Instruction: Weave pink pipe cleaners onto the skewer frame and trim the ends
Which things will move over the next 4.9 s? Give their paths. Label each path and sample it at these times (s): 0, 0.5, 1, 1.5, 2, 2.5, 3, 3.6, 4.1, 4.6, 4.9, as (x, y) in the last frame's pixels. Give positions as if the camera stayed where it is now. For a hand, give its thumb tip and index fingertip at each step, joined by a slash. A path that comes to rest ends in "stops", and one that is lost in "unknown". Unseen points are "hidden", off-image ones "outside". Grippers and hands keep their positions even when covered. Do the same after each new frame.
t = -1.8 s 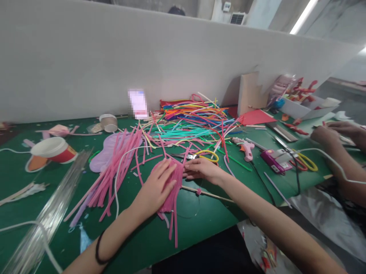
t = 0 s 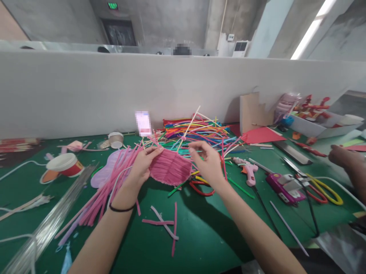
pink woven pipe-cleaner fan on a skewer: (170, 167) (177, 175) (178, 177) (178, 178) (177, 178) (177, 179) (177, 180) (177, 181) (176, 187) stops
left hand: (166, 149)/(163, 149) (170, 163)/(168, 164) (169, 165)/(167, 166) (163, 165)/(164, 164) (166, 164)/(168, 165) (168, 163)/(170, 165) (169, 165)/(168, 166) (172, 166)/(171, 164) (171, 168)/(169, 166) (158, 159)/(162, 162) (161, 159)/(166, 162)
right hand: (192, 148)/(189, 145) (186, 158)/(184, 157) (184, 161)/(185, 162) (184, 163)/(185, 163) (183, 163)/(183, 164) (183, 163)/(183, 164) (183, 164)/(183, 166) (182, 165)/(182, 166) (187, 161)/(184, 155) (187, 172)/(185, 168) (191, 165)/(187, 165)

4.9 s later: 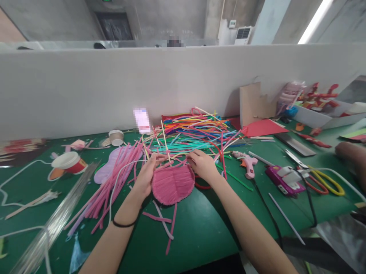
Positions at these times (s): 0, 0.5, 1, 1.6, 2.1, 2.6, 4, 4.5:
pink woven pipe-cleaner fan on a skewer: (173, 183) (169, 183) (169, 183) (169, 183) (173, 184) (173, 178) stops
left hand: (158, 155)/(164, 158) (149, 152)/(156, 162) (148, 152)/(155, 163) (154, 155)/(158, 159) (169, 168)/(165, 159) (167, 164)/(168, 158) (163, 161)/(163, 162) (168, 162)/(167, 163)
right hand: (189, 160)/(185, 160) (182, 166)/(179, 158) (179, 161)/(182, 157) (177, 164)/(183, 165) (180, 164)/(184, 164) (185, 156)/(188, 158) (196, 150)/(194, 149) (181, 162)/(178, 159)

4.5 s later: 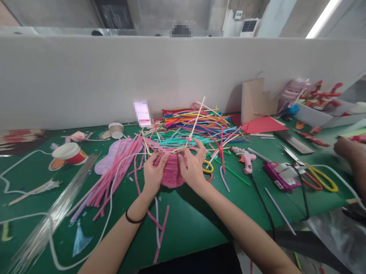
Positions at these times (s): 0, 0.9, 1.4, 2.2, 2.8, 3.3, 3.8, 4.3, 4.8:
pink woven pipe-cleaner fan on a skewer: (172, 169) (166, 165) stops
left hand: (167, 155)/(167, 156) (159, 151)/(156, 151) (154, 151)/(154, 153) (155, 152)/(156, 150) (161, 153)/(161, 150) (156, 152)/(158, 152) stops
right hand: (181, 156)/(178, 153) (174, 156)/(170, 156) (170, 158)/(168, 157) (172, 158)/(170, 148) (171, 158)/(169, 150) (172, 157)/(170, 149) (172, 158)/(168, 147) stops

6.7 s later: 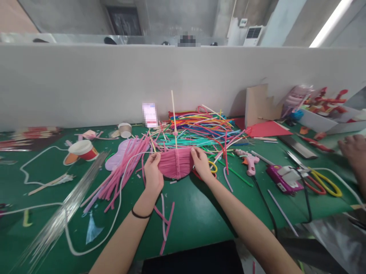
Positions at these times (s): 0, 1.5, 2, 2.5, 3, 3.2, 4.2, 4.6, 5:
pink woven pipe-cleaner fan on a skewer: (176, 163) (179, 166) (181, 159) (173, 159) (157, 159) (144, 157) (157, 180) (154, 174) (160, 180)
scissors with red and yellow handles: (208, 169) (208, 169) (208, 169) (208, 169) (208, 169) (195, 166) (213, 145) (207, 154) (208, 156)
left hand: (161, 154)/(159, 155) (172, 157)/(170, 152) (189, 169)/(177, 148) (180, 165)/(171, 145) (142, 154)/(144, 149) (124, 152)/(130, 142) (153, 154)/(173, 152) (149, 155)/(169, 152) (152, 158)/(166, 151)
right hand: (193, 148)/(188, 149) (192, 150)/(190, 154) (196, 148)/(188, 150) (183, 155)/(177, 152) (201, 146)/(198, 147) (194, 173)/(196, 164) (206, 147)/(202, 143) (203, 160)/(201, 150) (209, 161)/(203, 151)

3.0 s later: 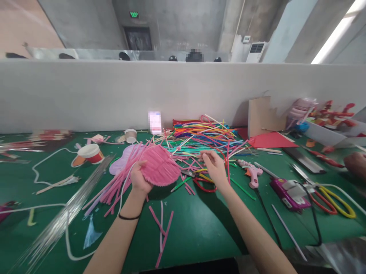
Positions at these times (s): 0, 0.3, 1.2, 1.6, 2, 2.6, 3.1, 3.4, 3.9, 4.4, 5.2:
pink woven pipe-cleaner fan on a skewer: (160, 165) (147, 163) (158, 186) (155, 180) (161, 186) (163, 193) (167, 195) (167, 195) (166, 192) stops
scissors with red and yellow handles: (196, 175) (196, 174) (214, 157) (209, 164) (212, 166) (212, 165) (218, 168) (215, 173) (216, 172) (211, 171) (210, 171)
left hand: (146, 160)/(147, 154) (129, 156)/(135, 147) (156, 160)/(175, 159) (152, 160)/(171, 159) (154, 164)/(168, 158) (163, 166)/(178, 164) (164, 169)/(177, 164) (164, 169)/(176, 165) stops
right hand: (203, 155)/(200, 155) (195, 181)/(197, 172) (207, 156)/(204, 152) (204, 169)/(203, 159) (211, 170)/(205, 159) (213, 172)/(211, 152) (217, 172)/(215, 165) (210, 185)/(212, 167) (222, 176)/(214, 162) (215, 174)/(207, 160) (214, 174)/(205, 164)

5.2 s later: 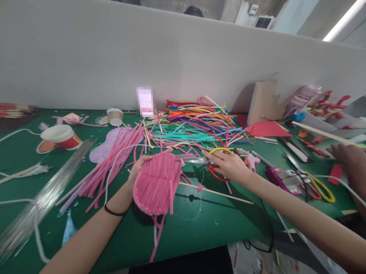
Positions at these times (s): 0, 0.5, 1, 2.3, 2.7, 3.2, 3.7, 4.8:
pink woven pipe-cleaner fan on a skewer: (157, 183) (156, 184) hidden (158, 189) (159, 187) (159, 189) (165, 183) (167, 186)
scissors with red and yellow handles: (209, 161) (210, 161) (211, 161) (208, 171) stops
right hand: (213, 164)/(204, 154) (215, 161)/(207, 156) (215, 160)/(208, 157) (182, 167)/(185, 172) (182, 165)/(185, 170) (183, 168)/(185, 173) (180, 160)/(181, 164) (175, 156)/(180, 164)

